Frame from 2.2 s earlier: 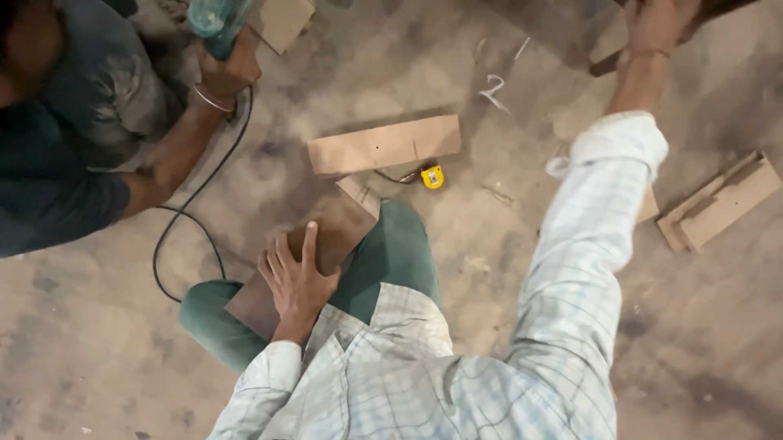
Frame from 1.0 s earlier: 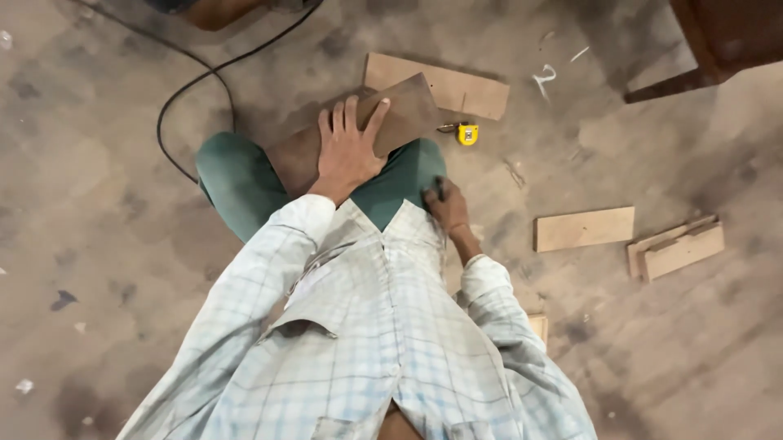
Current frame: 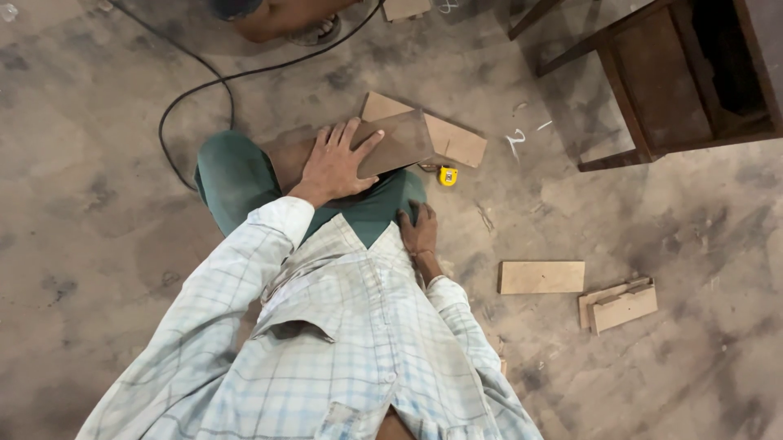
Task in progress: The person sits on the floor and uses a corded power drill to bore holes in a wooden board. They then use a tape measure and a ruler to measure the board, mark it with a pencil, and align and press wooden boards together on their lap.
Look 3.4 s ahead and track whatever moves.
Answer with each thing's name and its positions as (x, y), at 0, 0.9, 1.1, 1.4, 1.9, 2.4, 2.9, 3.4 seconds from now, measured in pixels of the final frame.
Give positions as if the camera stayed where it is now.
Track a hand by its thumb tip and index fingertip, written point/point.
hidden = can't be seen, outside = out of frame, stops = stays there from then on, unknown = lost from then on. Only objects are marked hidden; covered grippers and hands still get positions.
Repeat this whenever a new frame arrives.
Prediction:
dark wooden drawer: (350, 152) (351, 147) (352, 143) (373, 127) (453, 144) (473, 162) (594, 127) (591, 94)
left hand: (373, 179)/(381, 130) (371, 175)/(383, 121) (368, 158)/(384, 104) (370, 162)/(374, 95) (385, 160)/(360, 113) (442, 203)/(385, 166) (252, 220)/(234, 198) (240, 267)/(206, 246)
right hand: (401, 213)/(412, 201) (401, 209)/(412, 199) (404, 215)/(418, 205) (406, 227)/(420, 220) (442, 255)/(420, 229) (455, 260)/(457, 252) (590, 214)/(583, 207) (598, 163)/(589, 155)

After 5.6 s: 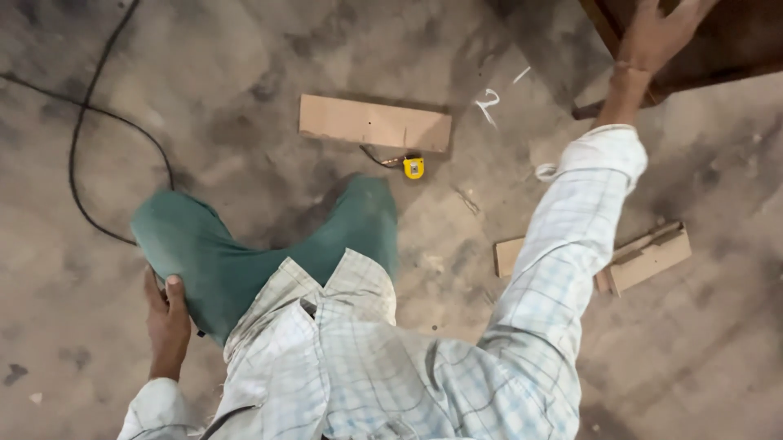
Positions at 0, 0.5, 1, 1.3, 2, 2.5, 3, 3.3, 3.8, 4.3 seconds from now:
dark wooden drawer: (728, 17) (702, 41) (679, 63) (667, 75) stops
left hand: (176, 279)/(150, 267) (213, 233)/(172, 217) (232, 209)/(169, 194) (231, 216)/(168, 206) (204, 184)/(150, 174) (164, 172)/(137, 152) (286, 246)/(267, 216) (281, 247)/(263, 218) (271, 241)/(250, 217) (267, 234)/(242, 209)
right hand: outside (457, 146)/(465, 137) (394, 175)/(408, 183) (394, 174)/(407, 179) (322, 220)/(338, 211) (323, 232)/(339, 226) (316, 233)/(323, 227) (312, 240)/(322, 225) (323, 236)/(331, 218) (375, 220)/(386, 205)

